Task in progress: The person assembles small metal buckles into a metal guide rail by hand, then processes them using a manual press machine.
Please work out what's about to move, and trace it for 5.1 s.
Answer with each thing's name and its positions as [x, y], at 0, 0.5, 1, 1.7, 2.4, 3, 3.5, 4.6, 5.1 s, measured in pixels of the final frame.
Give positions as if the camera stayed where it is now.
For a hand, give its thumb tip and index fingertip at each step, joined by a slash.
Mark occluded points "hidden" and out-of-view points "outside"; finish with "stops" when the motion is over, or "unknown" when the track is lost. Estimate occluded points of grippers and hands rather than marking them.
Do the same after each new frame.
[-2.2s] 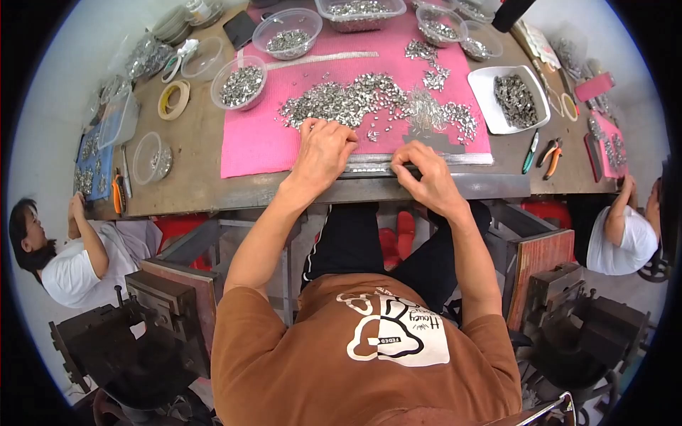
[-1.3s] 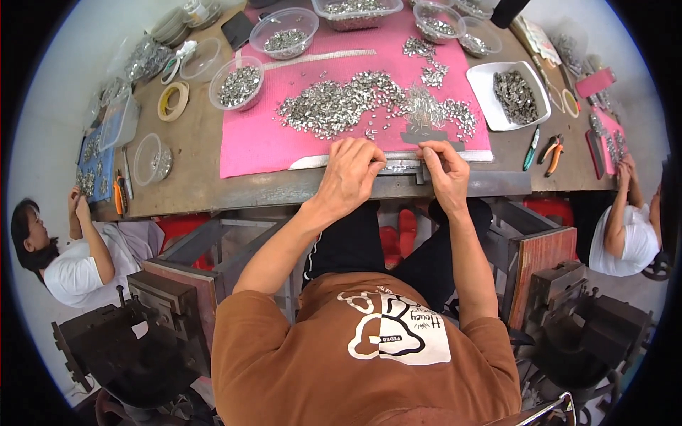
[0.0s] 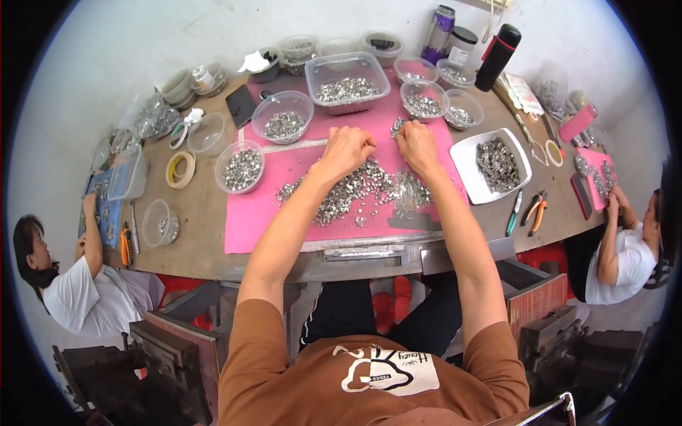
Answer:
left hand: [371, 150]/[371, 147] [377, 162]/[375, 160] [374, 247]/[372, 244] [376, 252]/[377, 246] [371, 229]/[371, 223] [369, 156]/[367, 152] [370, 156]/[367, 154] [372, 152]/[373, 149] [386, 181]/[383, 179]
right hand: [399, 134]/[404, 135] [415, 215]/[418, 214] [416, 228]/[419, 225] [396, 247]/[398, 243] [401, 231]/[402, 226] [381, 160]/[383, 157] [386, 223]/[387, 220] [392, 251]/[393, 246] [402, 211]/[406, 209]

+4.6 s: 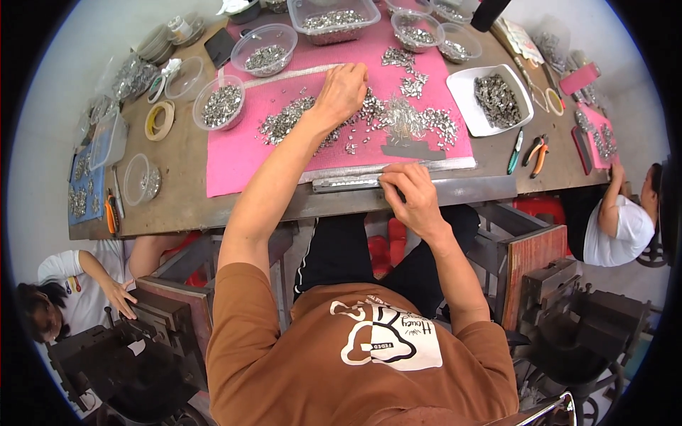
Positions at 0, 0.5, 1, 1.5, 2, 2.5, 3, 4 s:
metal guide rail jig: [357, 184] [356, 183] [360, 182] [362, 181] [361, 183] [368, 180] stops
left hand: [361, 81]/[363, 78] [377, 109]/[375, 106] [375, 156]/[376, 154] [370, 159]/[370, 155] [371, 176]/[373, 172] [374, 178]/[373, 173] [380, 159]/[384, 153] [391, 139]/[390, 133]
right hand: [387, 182]/[389, 177] [396, 141]/[400, 139] [390, 177]/[395, 175] [389, 180]/[393, 176] [393, 180]/[393, 172] [406, 172]/[404, 167] [410, 145]/[409, 141] [409, 142]/[410, 142]

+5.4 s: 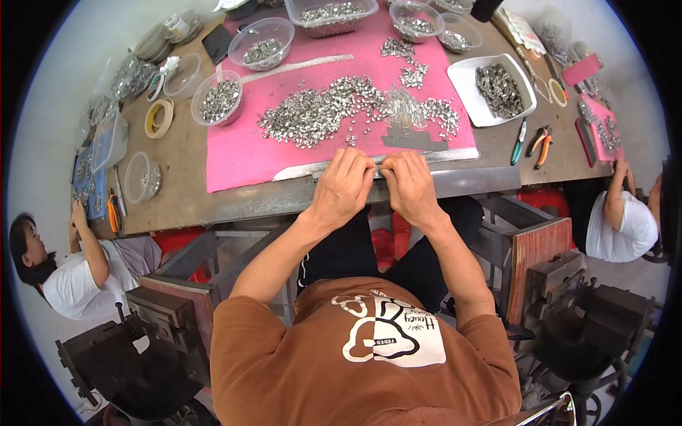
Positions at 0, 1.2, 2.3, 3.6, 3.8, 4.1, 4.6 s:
metal guide rail jig: [362, 171] [381, 174] [551, 252] [568, 299] [567, 299] [567, 292] [569, 294]
dark iron press handwheel: [578, 367] [578, 367] [578, 367] [582, 402] [580, 402] [585, 396] [585, 394]
left hand: [370, 171]/[369, 165] [371, 175]/[374, 170] [494, 207]/[508, 196] [531, 307]/[561, 276] stops
right hand: [384, 171]/[387, 167] [395, 168]/[398, 157] [515, 265]/[536, 251] outside unknown

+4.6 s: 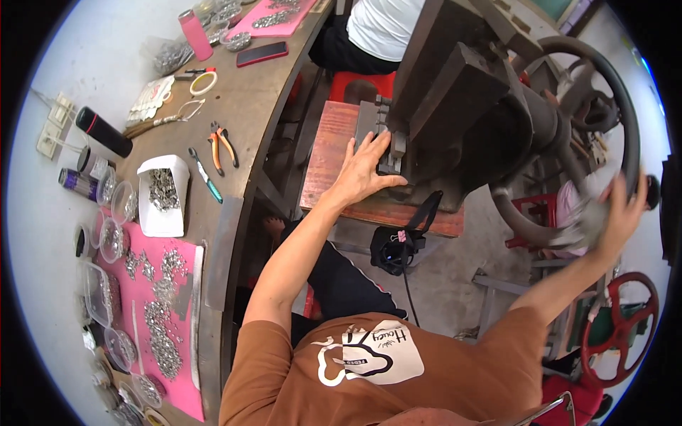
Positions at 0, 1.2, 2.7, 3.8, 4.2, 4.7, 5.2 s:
metal guide rail jig: [390, 150] [275, 228] [211, 330] [207, 325] stops
dark iron press handwheel: [563, 136] [484, 270] stops
left hand: [402, 186]/[386, 133] [263, 251]/[249, 240] [219, 368]/[217, 361] [211, 334]/[188, 334] [192, 264]/[189, 260] [189, 265]/[187, 263] [191, 267]/[188, 266]
right hand: [592, 184]/[612, 170] [299, 222]/[280, 196] [217, 310]/[198, 297] [189, 230]/[185, 231] [201, 254]/[196, 256] [205, 249]/[202, 247] [204, 248]/[201, 246]

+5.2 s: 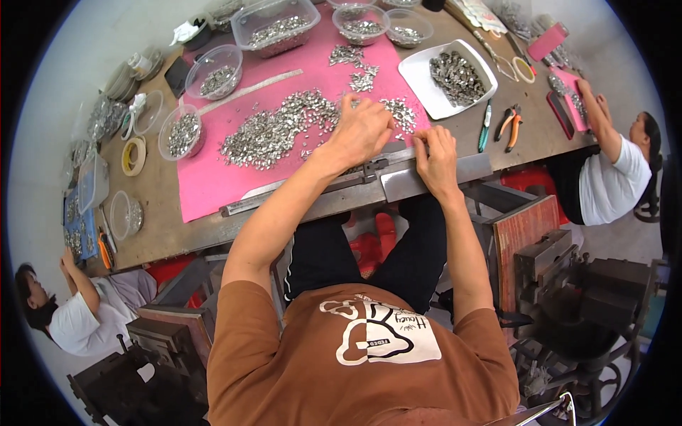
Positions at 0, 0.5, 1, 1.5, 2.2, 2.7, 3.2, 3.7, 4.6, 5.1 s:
metal guide rail jig: [332, 181] [324, 182] [336, 178] [333, 178] [332, 178] [332, 178] [322, 181] stops
left hand: [387, 132]/[387, 128] [346, 175]/[345, 169] [342, 173]/[343, 167] [323, 173]/[326, 167] [306, 179]/[306, 174] [306, 180]/[307, 174] [307, 178]/[308, 171] [274, 162]/[273, 158] [292, 158]/[288, 156] [279, 160]/[277, 160]
right hand: [415, 140]/[418, 137] [361, 172]/[363, 168] [396, 138]/[396, 135] [399, 138]/[400, 135] [402, 145]/[403, 142] [399, 144]/[399, 143] [355, 173]/[355, 170] [365, 179]/[357, 169] [387, 87]/[382, 83] [380, 85]/[381, 82]

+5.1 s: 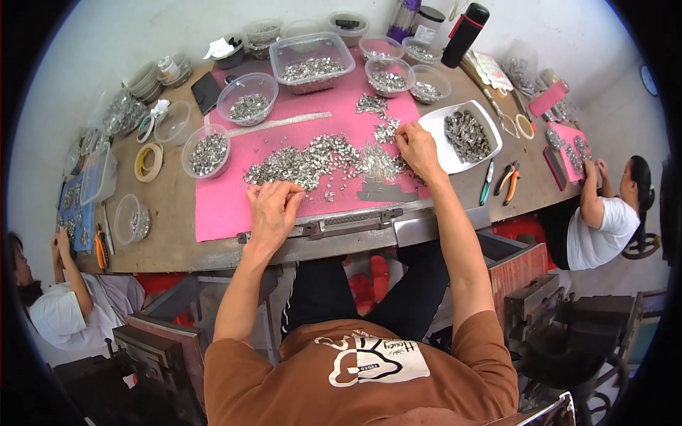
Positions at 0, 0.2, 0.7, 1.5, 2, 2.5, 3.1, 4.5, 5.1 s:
left hand: [301, 195]/[299, 194] [301, 194]/[299, 193] [311, 197]/[311, 194] [327, 221]/[325, 218] [290, 208]/[286, 198] [305, 193]/[305, 181] [314, 190]/[316, 179] [311, 203]/[313, 199] [312, 201]/[311, 196]
right hand: [398, 135]/[399, 133] [401, 134]/[402, 133] [385, 209]/[385, 205] [389, 207]/[389, 204] [335, 199]/[335, 191] [344, 190]/[340, 183] [343, 194]/[339, 190] [336, 186]/[337, 184] [339, 199]/[331, 197]

